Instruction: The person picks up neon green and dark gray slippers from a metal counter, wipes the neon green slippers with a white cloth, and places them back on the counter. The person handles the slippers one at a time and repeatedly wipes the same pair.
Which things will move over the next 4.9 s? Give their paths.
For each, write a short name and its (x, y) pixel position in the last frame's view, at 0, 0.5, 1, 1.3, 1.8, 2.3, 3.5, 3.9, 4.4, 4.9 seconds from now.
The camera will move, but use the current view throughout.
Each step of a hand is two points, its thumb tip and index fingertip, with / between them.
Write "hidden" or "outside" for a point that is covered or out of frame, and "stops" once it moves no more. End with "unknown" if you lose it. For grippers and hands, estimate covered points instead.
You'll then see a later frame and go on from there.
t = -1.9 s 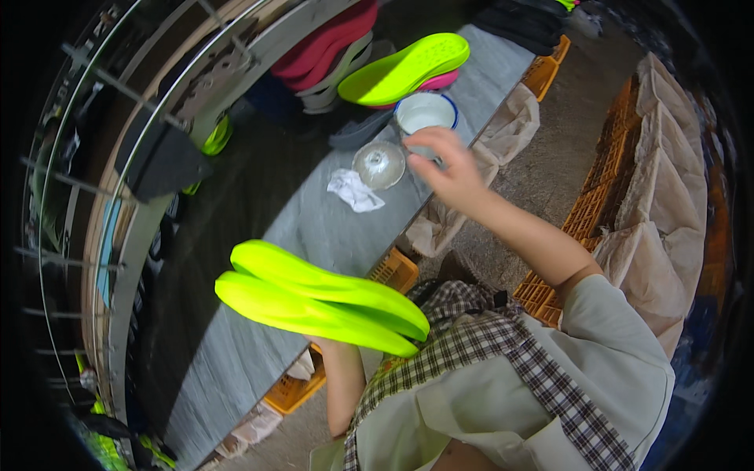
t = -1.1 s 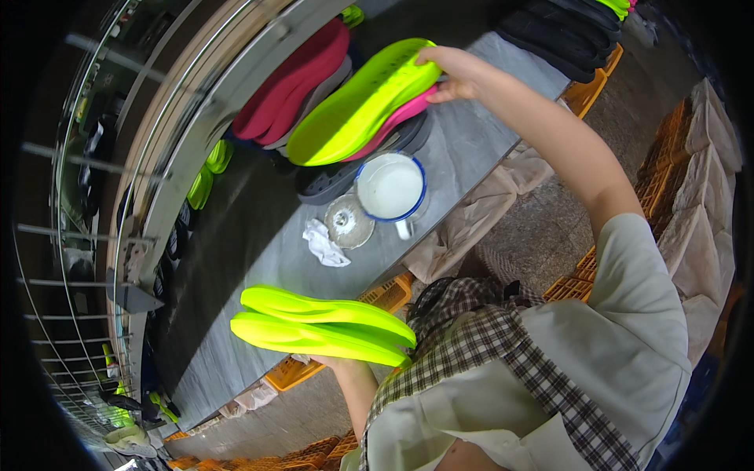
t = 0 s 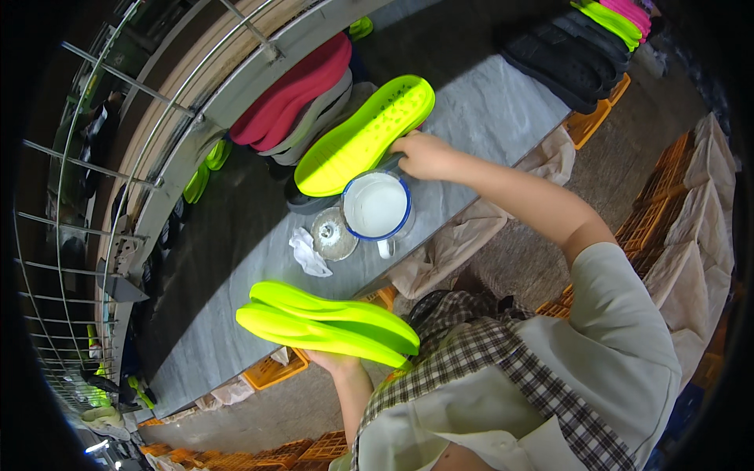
neon green slipper sole: (318, 336) (325, 339) (331, 338) (333, 341) (336, 346) (339, 348) (354, 338) (358, 336) stops
neon green slipper sole: (336, 311) (340, 316) (344, 313) (345, 317) (347, 322) (350, 324) (366, 310) (367, 306) stops
small piece of sandpaper: hidden hidden (409, 168) (404, 200) (386, 193) (381, 199) (432, 317) (416, 314) (427, 320) (441, 317)
right hand: (403, 160)/(393, 152) (392, 160)/(380, 156) (426, 165)/(420, 157) (427, 195)/(416, 193) (397, 191)/(389, 182) (379, 193)/(377, 183) (426, 338)/(418, 318) (420, 338)/(412, 315) (426, 338)/(419, 318) (432, 339)/(424, 321)

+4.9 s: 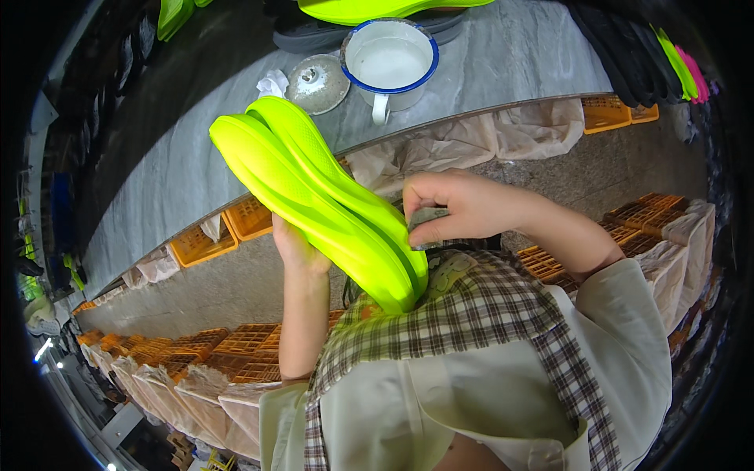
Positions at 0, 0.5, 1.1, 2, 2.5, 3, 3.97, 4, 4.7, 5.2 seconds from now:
neon green slipper sole: (309, 214) (311, 213) (324, 211) (333, 206) (312, 208) (308, 209) (203, 238) (202, 238) (213, 224) (218, 216)
neon green slipper sole: (333, 180) (336, 178) (346, 173) (357, 172) (338, 178) (332, 180) (218, 211) (216, 211) (229, 197) (235, 188)
small piece of sandpaper: (426, 219) (424, 218) (403, 234) (428, 238) (436, 220) (432, 149) hidden hidden hidden hidden
white cloth: (272, 85) (272, 85) (272, 85) (272, 85) (272, 85) (272, 85) (268, 108) (264, 108) (241, 254) (260, 257)
left hand: (277, 190)/(309, 168) (278, 189)/(310, 163) (286, 179)/(318, 156) (295, 176)/(328, 157) (274, 193)/(306, 164) (273, 190)/(302, 165) (177, 225)/(190, 200) (176, 225)/(189, 200) (185, 211)/(206, 187) (193, 202)/(212, 179)
right hand: (408, 245)/(403, 218) (409, 245)/(404, 218) (395, 255)/(396, 228) (418, 260)/(418, 234) (418, 242)/(419, 214) (409, 161)/(421, 140) (268, 88)/(278, 77) (266, 86)/(274, 75) (261, 253)/(253, 244) (264, 249)/(258, 242)

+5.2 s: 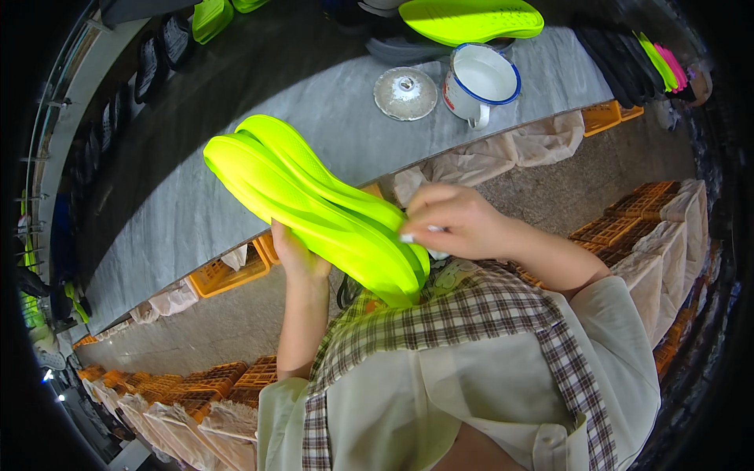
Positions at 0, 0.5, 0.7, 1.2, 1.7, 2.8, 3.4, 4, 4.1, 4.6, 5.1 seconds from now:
neon green slipper sole: (309, 219) (320, 213) (327, 212) (257, 220) (249, 221) (332, 249) (249, 201) (212, 237) (211, 237) hidden hidden
neon green slipper sole: (330, 188) (344, 186) (350, 179) (280, 179) (260, 179) (323, 215) (251, 187) (255, 193) (252, 201) (188, 273) (188, 271)
white cloth: (422, 239) (427, 237) (398, 230) (423, 93) (380, 50) (393, 77) stops
left hand: (277, 204)/(301, 179) (278, 196)/(307, 169) (287, 189)/(318, 166) (232, 198)/(253, 170) (206, 209)/(216, 166) (284, 250)/(280, 185) (266, 224)/(212, 190) (185, 254)/(184, 206) (187, 251)/(185, 207) (184, 271)/(193, 217) (189, 263)/(194, 212)
right hand: (406, 236)/(400, 230) (426, 251)/(418, 238) (402, 250)/(401, 239) (414, 84)/(405, 75) (378, 76)/(364, 44) (313, 181)/(290, 173) (316, 288)/(292, 195) (412, 217)/(329, 188) (401, 224)/(323, 193) (237, 354)/(198, 290) (250, 377)/(210, 278)

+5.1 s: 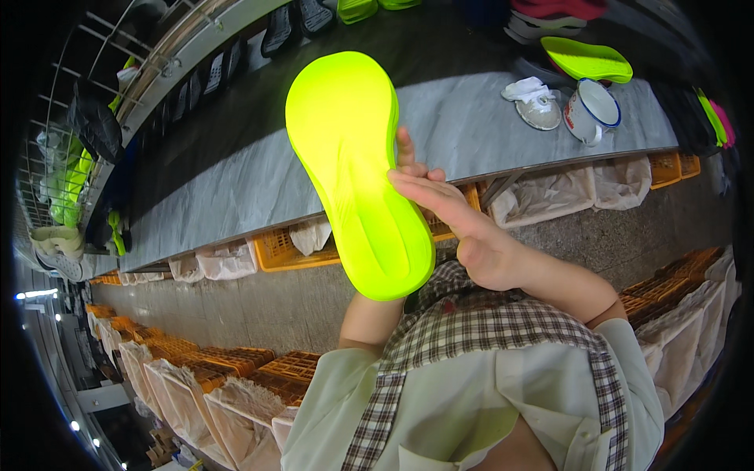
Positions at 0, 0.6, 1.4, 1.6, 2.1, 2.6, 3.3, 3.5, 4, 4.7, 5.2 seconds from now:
neon green slipper sole: hidden (550, 151) (666, 122) (663, 111) stops
neon green slipper sole: (358, 177) (566, 141) (648, 126) (647, 116) stops
neon green slipper sole: hidden hidden outside outside outside (572, 2) (568, 8) (575, 14) (626, 24) (630, 259) (629, 308)
neon green slipper sole: hidden hidden (623, 16) (623, 16) hidden hidden (572, 6) (579, 12) (632, 18) (658, 220) (656, 287)
left hand: (363, 169)/(383, 128) (545, 179)/(530, 124) (660, 122)/(637, 110) (660, 155)/(650, 138) (583, 248)/(577, 238) (604, 242)/(591, 240) (602, 264)/(584, 267) (597, 270)/(580, 271) (600, 262)/(583, 255) (606, 270)/(578, 234) (590, 306)/(596, 273)
right hand: (474, 259)/(400, 182) (604, 237)/(587, 172) (674, 163)/(668, 157) (672, 156)/(666, 151) (684, 161)/(680, 162) (575, 3)/(570, 5) (576, 7)/(567, 8) (586, 15)/(577, 16) (649, 38)/(643, 34) (655, 243)/(654, 194) (665, 281)/(637, 258)

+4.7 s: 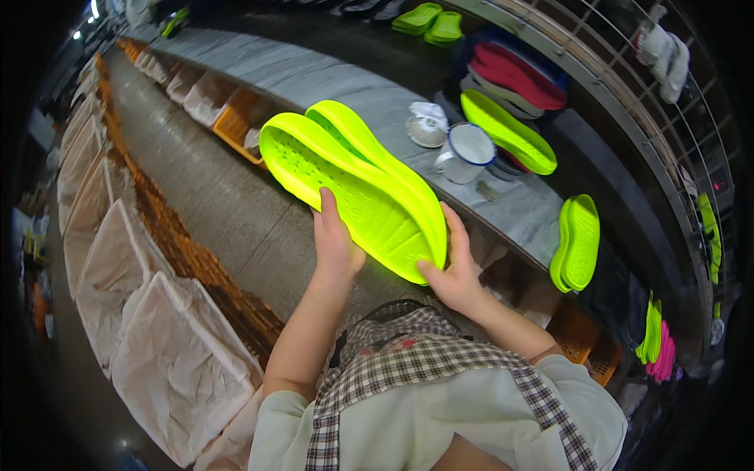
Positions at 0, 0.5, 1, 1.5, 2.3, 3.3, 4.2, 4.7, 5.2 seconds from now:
neon green slipper sole: (351, 200) (319, 247) (333, 260) (328, 259) (329, 262) (325, 257) (351, 265) (326, 256) (321, 241)
neon green slipper sole: (386, 165) (342, 223) (358, 239) (352, 229) (347, 231) (352, 225) (364, 216) (363, 250) (361, 231)
left hand: (324, 188)/(341, 171) (300, 222)/(325, 202) (305, 240)/(333, 226) (299, 239)/(326, 218) (313, 250)/(315, 216) (327, 251)/(332, 225) (350, 274)/(337, 238) (337, 254)/(358, 239) (329, 250)/(331, 230)
right hand: (420, 263)/(444, 205) (373, 258)/(359, 205) (370, 232)/(356, 217) (382, 240)/(358, 214) (403, 247)/(371, 217) (388, 283)/(372, 218) (392, 303)/(381, 220) (389, 262)/(387, 252) (405, 274)/(389, 241)

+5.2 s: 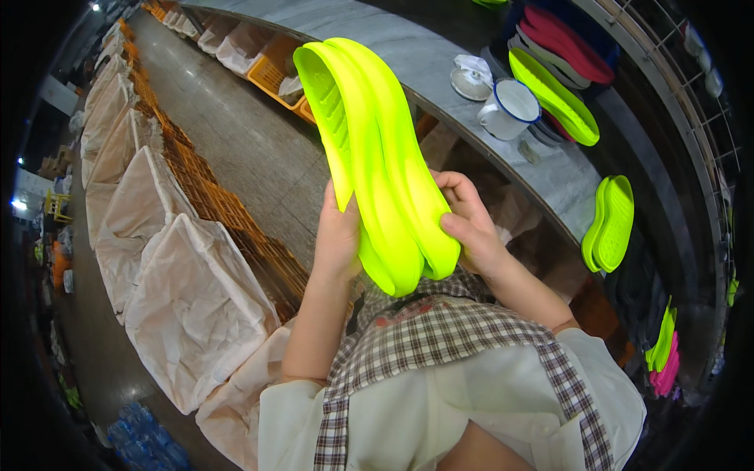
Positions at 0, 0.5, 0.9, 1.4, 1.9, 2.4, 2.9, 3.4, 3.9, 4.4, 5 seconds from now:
neon green slipper sole: (357, 171) (364, 175) (365, 173) (364, 163) (356, 139) (307, 189) (357, 175) (501, 162) (618, 224) (628, 203) (596, 170)
neon green slipper sole: (403, 159) (407, 163) (410, 161) (409, 156) (316, 185) (341, 181) (558, 168) (602, 228) (610, 235) (609, 199) (575, 166)
left hand: (364, 184)/(368, 165) (361, 183)/(367, 167) (361, 182)/(360, 168) (369, 189)/(349, 164) (326, 177)/(357, 148) (332, 182)/(363, 165) (351, 162)/(380, 137) (470, 159)/(492, 158) (565, 209)/(569, 188) (579, 199)/(576, 182) (350, 200)/(355, 192)
right hand: (444, 214)/(429, 181) (442, 209)/(429, 183) (441, 207)/(429, 184) (442, 219)/(430, 186) (390, 263)/(372, 227) (383, 273)/(387, 202) (591, 242)/(561, 201) (581, 271)/(570, 243) (566, 248)/(564, 235) (567, 248)/(561, 235) (428, 160)/(425, 153)

